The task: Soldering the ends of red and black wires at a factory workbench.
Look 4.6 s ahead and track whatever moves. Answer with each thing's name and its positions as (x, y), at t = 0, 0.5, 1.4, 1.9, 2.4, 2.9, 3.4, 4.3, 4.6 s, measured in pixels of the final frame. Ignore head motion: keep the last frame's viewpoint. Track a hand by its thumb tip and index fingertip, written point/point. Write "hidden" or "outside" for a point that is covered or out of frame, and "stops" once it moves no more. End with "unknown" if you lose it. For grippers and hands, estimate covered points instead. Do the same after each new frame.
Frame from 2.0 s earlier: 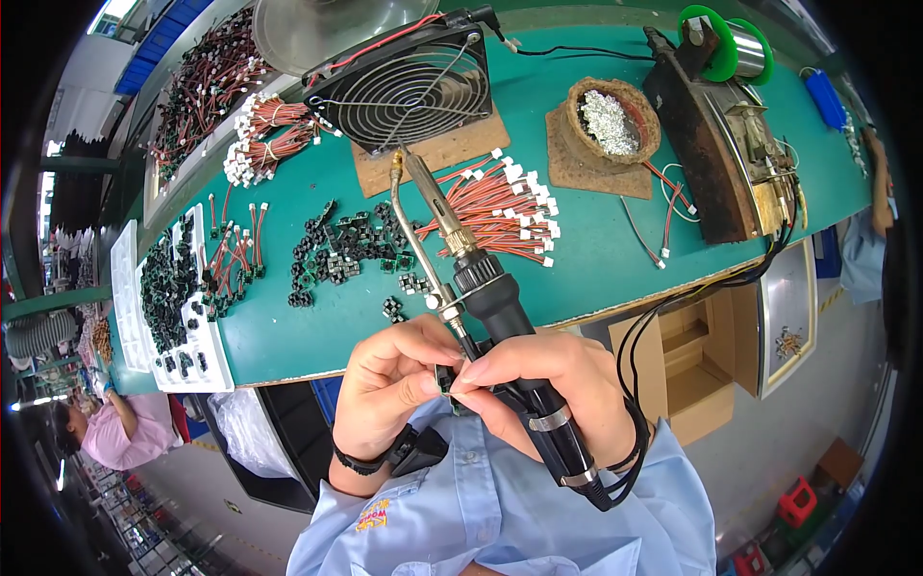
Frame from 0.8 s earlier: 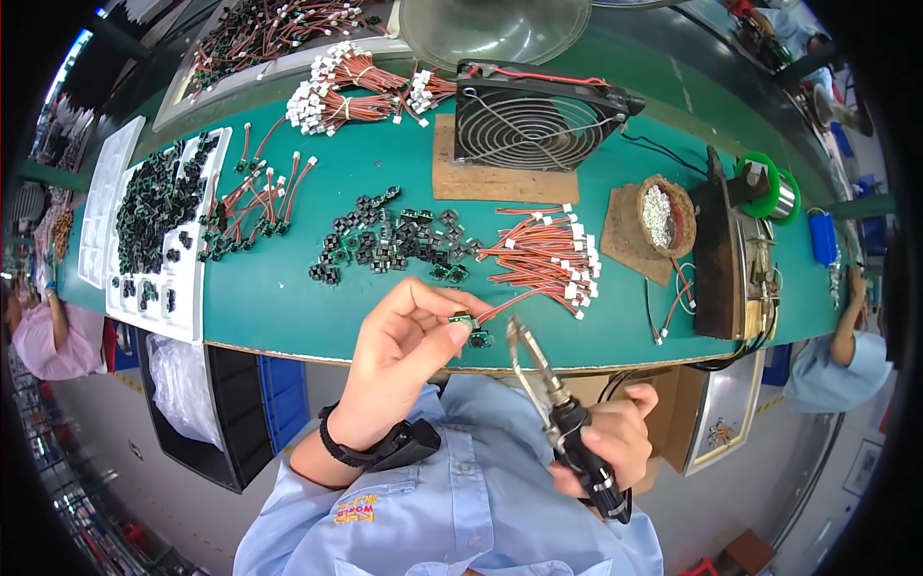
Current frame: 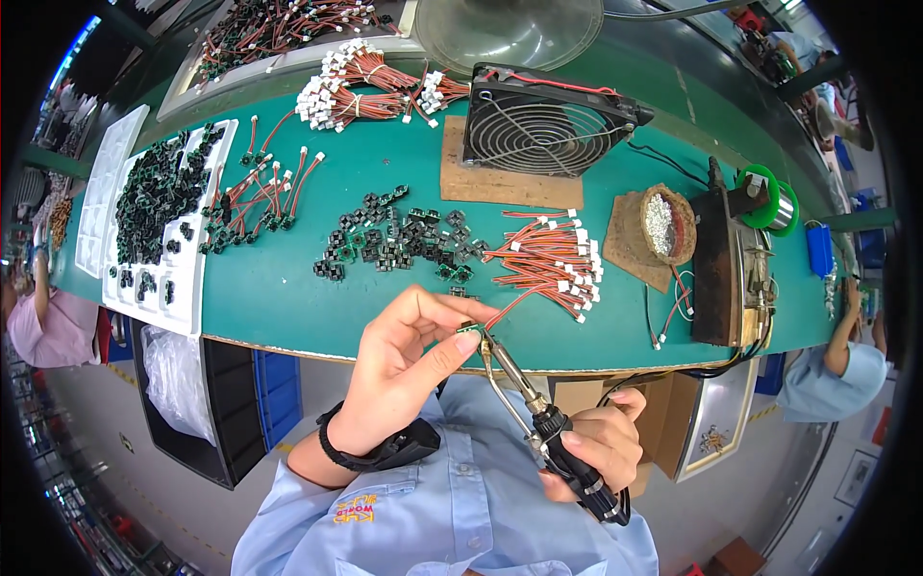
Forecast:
black soldering iron with solder feed tube: (551, 425) (554, 425) (626, 362) (654, 332) (599, 296) (657, 326) (615, 336) (608, 330) (590, 321)
small green circuit board pair: (473, 333) (477, 334) (479, 336) (464, 338) (402, 325) (473, 348) (484, 352) (503, 359) (498, 360)
red and black wire with white connector: (516, 302) (523, 304) (522, 306) (518, 304) (444, 276) (509, 339) (490, 394) (548, 337) (532, 353)
red and black wire with white connector: hidden hidden hidden hidden hidden (570, 353) (541, 363) (539, 375) (548, 389)
left hand: (472, 339)/(462, 328) (475, 343)/(465, 333) (480, 343)/(465, 334) (450, 335)/(441, 327) (391, 324)/(377, 316) (466, 345)/(460, 318) (500, 354)/(493, 360) (496, 361)/(504, 329) (484, 355)/(506, 330)

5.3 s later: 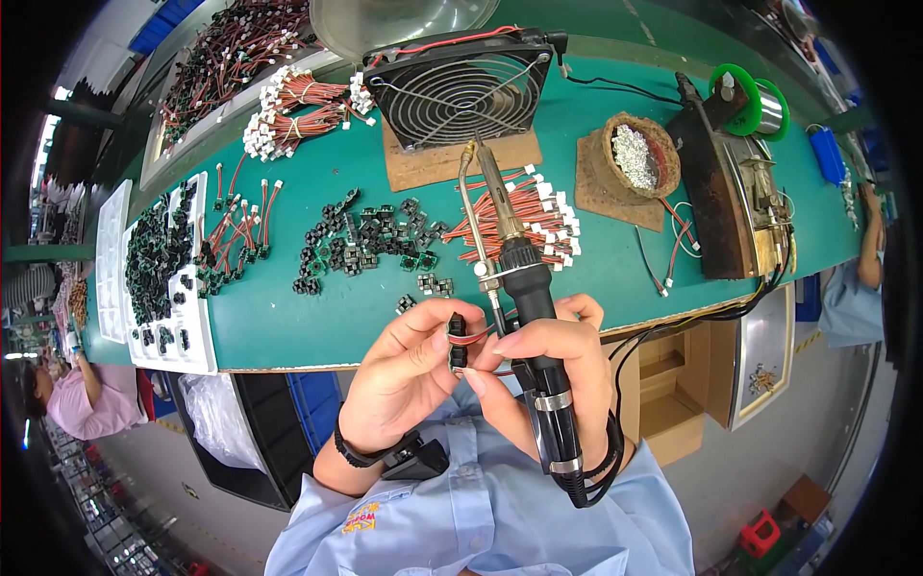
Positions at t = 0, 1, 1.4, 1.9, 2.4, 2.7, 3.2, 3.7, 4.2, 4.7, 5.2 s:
black soldering iron with solder feed tube: (529, 288) (525, 288) (544, 279) (632, 309) (549, 406) (544, 405) (542, 402) (544, 401) (541, 401) (542, 412) (657, 276)
small green circuit board pair: (457, 343) (460, 347) (452, 343) (431, 313) (421, 302) (423, 303) (423, 302) (424, 303) (424, 303) (418, 302) (406, 314)
red and black wire with white connector: (476, 337) (473, 345) (483, 338) (453, 286) (426, 274) (427, 274) (429, 272) (429, 273) (428, 270) (427, 273) (449, 274)
red and black wire with white connector: (498, 372) (497, 374) (499, 364) (491, 307) (473, 282) (474, 284) (478, 282) (477, 282) (476, 280) (478, 280) (493, 307)
left hand: (434, 339)/(470, 310) (439, 338)/(471, 311) (438, 339)/(455, 309) (422, 310)/(430, 304) (416, 310)/(399, 309) (418, 308)/(399, 311) (420, 308)/(406, 308) (421, 311)/(408, 308) (422, 311)/(408, 311) (408, 312)/(407, 303) (388, 305)/(410, 304)
right hand: (474, 373)/(510, 345) (477, 375)/(510, 342) (483, 373)/(520, 333) (558, 419)/(632, 338) (536, 453)/(545, 430) (533, 452)/(539, 426) (534, 448)/(540, 424) (536, 445)/(542, 424) (531, 449)/(541, 423) (529, 454)/(538, 431) (639, 281)/(665, 253)

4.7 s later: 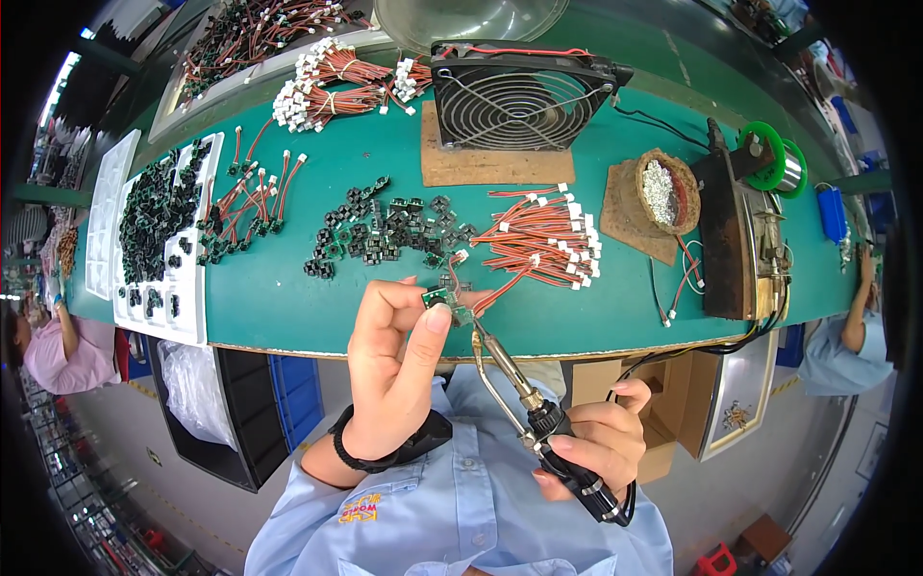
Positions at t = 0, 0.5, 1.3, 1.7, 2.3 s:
black soldering iron with solder feed tube: (548, 423) (663, 306) (549, 262) (559, 279) (584, 302)
small green circuit board pair: (444, 302) (436, 314) (260, 236) stops
red and black wire with white connector: (453, 274) (480, 279) (286, 224) stops
red and black wire with white connector: (503, 288) (520, 318) (291, 258) stops
small green circuit board pair: (427, 303) (427, 303) (427, 303) (418, 308) (458, 320)
left hand: (435, 312)/(433, 302) (423, 303)/(440, 304) (233, 280)/(208, 264) (431, 317)/(413, 292) (449, 338)/(455, 307)
right hand: (529, 462)/(545, 441) (645, 309)/(674, 286) (538, 291)/(538, 262) (549, 313)/(541, 284) (536, 337)/(568, 314)

